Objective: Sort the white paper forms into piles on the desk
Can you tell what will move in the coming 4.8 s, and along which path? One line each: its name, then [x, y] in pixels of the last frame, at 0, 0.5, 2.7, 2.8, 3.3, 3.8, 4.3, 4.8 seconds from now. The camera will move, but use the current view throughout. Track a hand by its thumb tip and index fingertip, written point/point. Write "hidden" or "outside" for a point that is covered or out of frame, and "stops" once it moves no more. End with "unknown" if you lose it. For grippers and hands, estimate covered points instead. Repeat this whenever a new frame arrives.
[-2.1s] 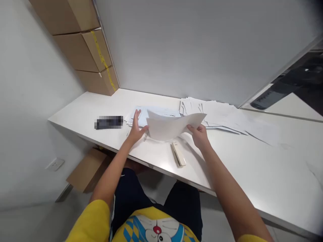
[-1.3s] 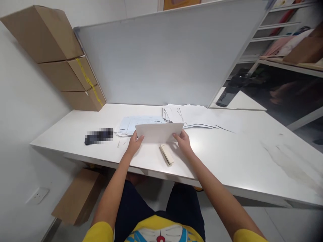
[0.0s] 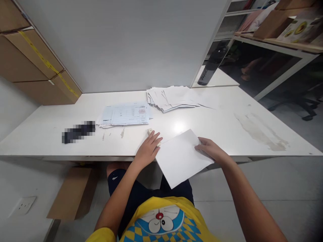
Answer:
blank white paper sheets: [183, 157] [182, 158] [175, 97] stops
pale blue form with table and red stamp: [129, 114] [129, 114] [127, 116] [127, 116] [168, 150] [165, 147] [156, 144] [157, 171]
left hand: [159, 147]/[163, 139] [159, 149]/[162, 138] [131, 127]/[130, 118] [130, 124]/[131, 119] [152, 162]/[161, 154] [149, 163]/[149, 150] [135, 148]/[130, 141] [134, 164]/[132, 162]

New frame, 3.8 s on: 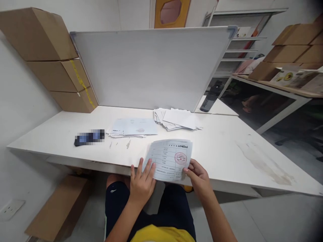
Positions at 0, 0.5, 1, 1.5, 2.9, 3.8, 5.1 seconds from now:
pale blue form with table and red stamp: [169, 161] [162, 155] [161, 182] [183, 165] [185, 119] stops
pale blue form with red stamp: [139, 126] [139, 126] [139, 126] [139, 126] [142, 127] [151, 131] [164, 124]
left hand: [151, 174]/[154, 160] [141, 156]/[136, 150] [138, 173]/[135, 171] [157, 168]/[158, 156] [142, 134]/[141, 131] [143, 137]/[148, 134] [144, 137]/[137, 122]
right hand: [183, 164]/[180, 158] [182, 157]/[180, 156] [186, 179]/[182, 176] [203, 168]/[199, 160] [181, 137]/[179, 132] [165, 131]/[165, 127] [175, 133]/[173, 127]

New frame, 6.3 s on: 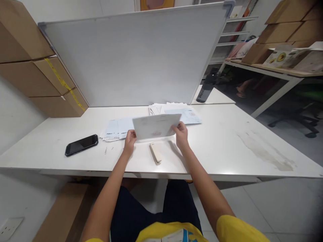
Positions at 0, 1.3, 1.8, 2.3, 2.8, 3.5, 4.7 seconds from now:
pale blue form with red stamp: [156, 126] [179, 165] [186, 118] stops
pale blue form with black logo: [126, 127] [126, 127] [126, 127] [126, 127] [151, 134] [151, 131] [170, 181]
cream stapler: [155, 153] [154, 144] [158, 153] [153, 153] stops
left hand: [137, 138]/[136, 133] [163, 162]/[165, 149] [161, 161]/[158, 143] [146, 147]/[144, 134] [144, 145]/[149, 143] [134, 139]/[135, 130] [140, 140]/[142, 142]
right hand: [175, 126]/[176, 124] [197, 161]/[193, 152] [203, 118]/[204, 112] [204, 126]/[202, 124] unknown

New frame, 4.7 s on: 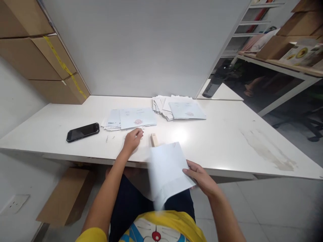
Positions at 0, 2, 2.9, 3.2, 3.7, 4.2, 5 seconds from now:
pale blue form with black logo: [169, 171] [185, 109] stops
pale blue form with red stamp: [138, 118] hidden [160, 180] [171, 155] [167, 161] [182, 166] [183, 166]
cream stapler: [154, 140] [155, 150] [156, 142] stops
left hand: [141, 132]/[143, 134] [162, 157]/[157, 138] [142, 188]/[144, 176] [149, 161]/[149, 158] [141, 167]/[140, 155] [161, 159]/[164, 144] [159, 159]/[164, 148]

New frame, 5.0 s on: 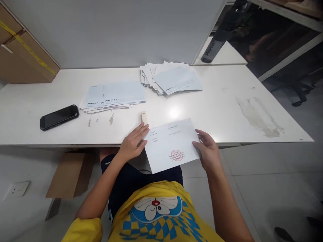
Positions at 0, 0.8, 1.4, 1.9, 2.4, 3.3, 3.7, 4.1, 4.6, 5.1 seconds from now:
pale blue form with red stamp: [171, 145] [166, 144] [171, 138] [177, 71] [164, 71] [161, 74] stops
pale blue form with black logo: [123, 93] [123, 93] [123, 93] [123, 93] [123, 93] [122, 95] [130, 104] [128, 103] stops
left hand: [146, 141]/[151, 129] [145, 140]/[149, 128] [135, 132]/[143, 121] [168, 100]/[176, 84] [143, 85]/[149, 75] [124, 100]/[119, 91] [122, 114]/[120, 105] [107, 112]/[104, 110] [105, 111]/[107, 116] [112, 110]/[108, 106]
right hand: [193, 141]/[195, 131] [188, 139]/[188, 129] [198, 130]/[193, 120] [190, 77]/[194, 71] [173, 84]/[176, 74] [152, 96]/[151, 92] [147, 111]/[147, 102] [148, 110]/[145, 103] [150, 106]/[150, 99] [147, 109]/[146, 101]

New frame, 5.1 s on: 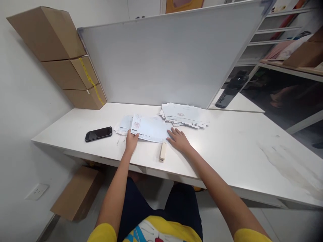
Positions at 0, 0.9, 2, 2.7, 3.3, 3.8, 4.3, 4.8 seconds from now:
pale blue form with black logo: [152, 128] [164, 127] [163, 129] [182, 178] [191, 171] [203, 115] [191, 115] [191, 115]
left hand: [139, 133]/[137, 129] [147, 137]/[147, 135] [145, 137]/[147, 137] [164, 146]/[169, 140] [168, 149]/[173, 147] [171, 153]/[173, 142] [170, 150]/[173, 144] [145, 139]/[149, 133]
right hand: [167, 138]/[167, 130] [180, 130]/[179, 129] [175, 133]/[175, 128] [202, 181]/[200, 176] [208, 166]/[205, 163] [214, 119]/[214, 117] [207, 121]/[206, 118] [174, 136]/[173, 137]

